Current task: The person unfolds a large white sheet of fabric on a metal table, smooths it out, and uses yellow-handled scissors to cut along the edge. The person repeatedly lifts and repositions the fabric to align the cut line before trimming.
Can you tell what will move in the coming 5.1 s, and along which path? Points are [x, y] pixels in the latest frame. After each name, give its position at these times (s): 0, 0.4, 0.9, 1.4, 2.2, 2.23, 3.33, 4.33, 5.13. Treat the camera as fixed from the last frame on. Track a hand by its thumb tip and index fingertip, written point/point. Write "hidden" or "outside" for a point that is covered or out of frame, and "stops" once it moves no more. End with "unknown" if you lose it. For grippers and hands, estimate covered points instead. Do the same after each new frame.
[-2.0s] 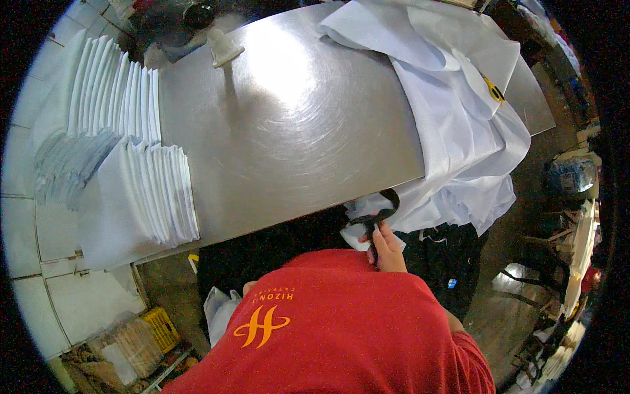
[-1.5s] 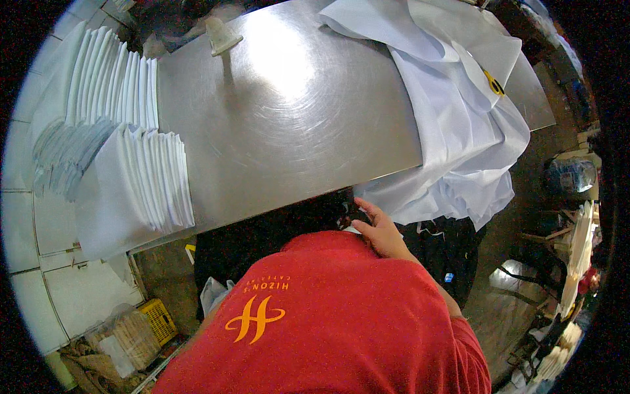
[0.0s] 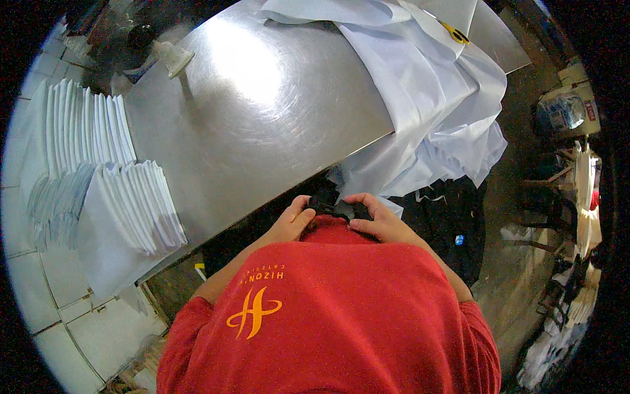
large white fabric sheet: [428, 94] [428, 94] [428, 94] [428, 94] [428, 94] [428, 94] [428, 94] [436, 28] [447, 17]
yellow-handled scissors: [454, 33] [454, 33] [454, 33] [454, 33] [454, 33] [454, 33] [447, 33] [502, 38] [515, 28]
left hand: [313, 208]/[316, 203] [314, 210]/[320, 207] [313, 218]/[317, 208] [328, 210]/[333, 200] [357, 191]/[350, 185] [355, 190]/[347, 184] [426, 65]/[422, 53] [436, 56]/[432, 47] [366, 40]/[367, 33]
right hand: [350, 224]/[346, 200] [354, 226]/[343, 206] [351, 227]/[340, 208] [370, 223]/[359, 203] [365, 173]/[361, 176] [363, 172]/[360, 177] [453, 41]/[453, 32] [494, 38]/[498, 27] [521, 57]/[526, 58]

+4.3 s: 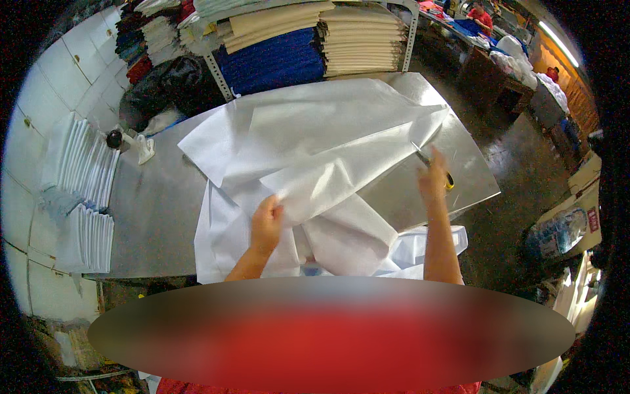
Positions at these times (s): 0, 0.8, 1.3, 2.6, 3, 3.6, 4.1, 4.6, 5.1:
large white fabric sheet: [310, 172] [328, 156] [310, 174] [259, 220] [235, 255] [235, 265] [279, 278] [295, 289] [215, 330]
yellow-handled scissors: [436, 169] [421, 156] stops
left hand: [283, 210]/[283, 199] [238, 184]/[242, 177] [234, 257]/[232, 242] [144, 211]/[158, 203] [88, 247]/[90, 243] [206, 237]/[206, 228] [268, 316]/[262, 279] [247, 324]/[248, 321] [98, 299]/[93, 290]
right hand: [422, 171]/[432, 154] [449, 197]/[457, 198] [423, 173]/[420, 165] [336, 209]/[328, 208] [401, 291]/[397, 283] [366, 303]/[358, 286] [330, 250]/[320, 240] [449, 90]/[456, 72] [394, 275]/[385, 271]

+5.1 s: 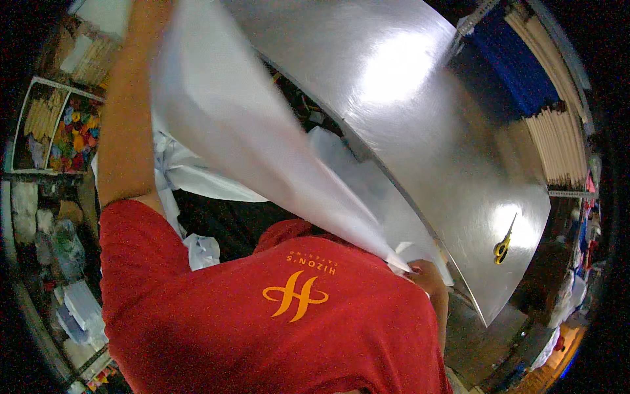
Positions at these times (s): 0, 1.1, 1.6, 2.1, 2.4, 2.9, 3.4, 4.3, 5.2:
large white fabric sheet: [266, 148] [340, 198] [393, 241] [447, 230] [429, 208] [441, 195] [414, 270] [412, 266] [375, 218]
left hand: [183, 1]/outside outside [360, 159]/[368, 156] [314, 71]/[312, 67] [249, 45]/[249, 44] outside [244, 90]/[242, 88] [270, 117]/[272, 112] [319, 114]/[309, 109]
right hand: [410, 276]/[409, 265] [376, 258]/[379, 255] [413, 264]/[416, 262] [531, 277]/[534, 273] [535, 252]/[535, 251] [548, 261]/[549, 257] [467, 372]/[470, 370] [479, 323]/[477, 323] [480, 328]/[480, 326]

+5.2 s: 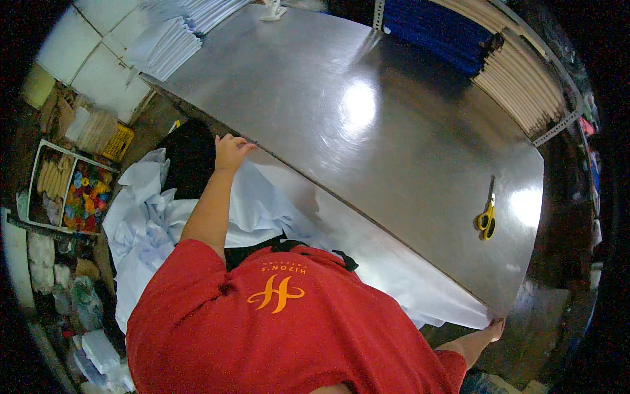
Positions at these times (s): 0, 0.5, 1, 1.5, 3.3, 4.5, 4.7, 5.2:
large white fabric sheet: [330, 227] [377, 261] [343, 247] [243, 226] [358, 247] [367, 251] [391, 274] [375, 264]
left hand: [253, 146]/[245, 144] [237, 145]/[233, 143] [314, 214]/[310, 208] [250, 230]/[250, 226] [253, 146]/[248, 140] [254, 141]/[252, 136] [242, 139]/[240, 136] [253, 152]/[250, 150]
right hand: [505, 319]/[504, 317] [501, 313]/[500, 310] [402, 255]/[412, 238] [261, 241]/[263, 238] [501, 314]/[504, 316] [502, 314]/[503, 316] [502, 309]/[502, 311] [494, 314]/[495, 318]

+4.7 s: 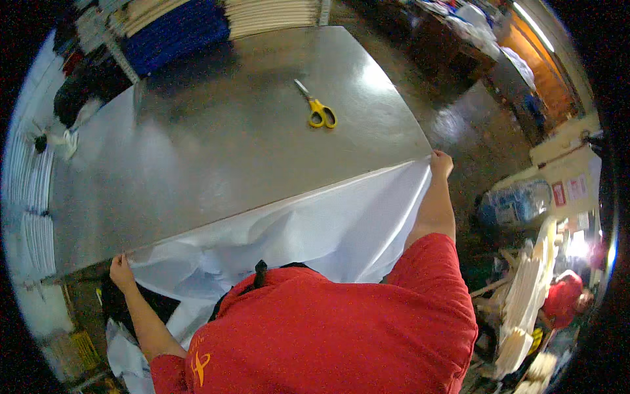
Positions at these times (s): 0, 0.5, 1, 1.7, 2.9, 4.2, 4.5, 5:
large white fabric sheet: [300, 231] [281, 239] [174, 302] [178, 318] [273, 244] [282, 243] [299, 235] [235, 275]
left hand: [123, 254]/[121, 254] [136, 256]/[133, 256] [189, 288]/[187, 287] [173, 335]/[166, 329] [112, 263]/[110, 261] [126, 253]/[124, 251] [121, 258]/[119, 257] [211, 272]/[209, 270]
right hand: [432, 151]/[435, 152] [431, 161]/[435, 162] [201, 288]/[191, 276] [211, 182]/[212, 170] [434, 158]/[436, 159] [437, 153]/[440, 155] [434, 153]/[435, 153] [278, 235]/[266, 217]

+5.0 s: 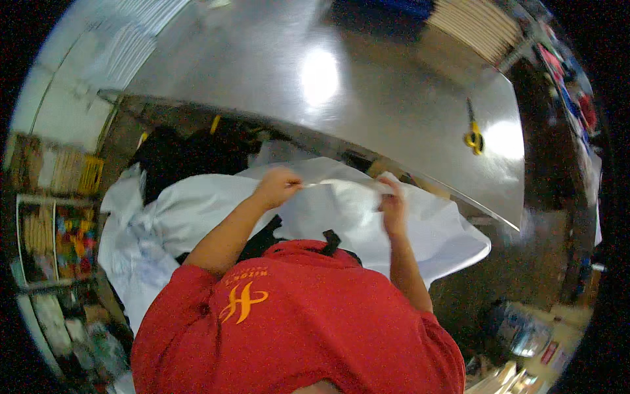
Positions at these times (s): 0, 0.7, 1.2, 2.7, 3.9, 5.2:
large white fabric sheet: [320, 207] [228, 234] [280, 230] [322, 182] [397, 207] [272, 235]
left hand: [299, 189]/[297, 186] [196, 219]/[199, 215] [163, 178]/[164, 173] [223, 119]/[217, 119] [215, 116]/[212, 114] [190, 235]/[190, 234]
right hand: [381, 201]/[382, 180] [364, 198]/[355, 191] [543, 278]/[548, 273] [516, 239]/[517, 242] [512, 236]/[512, 236] [576, 272]/[582, 263]

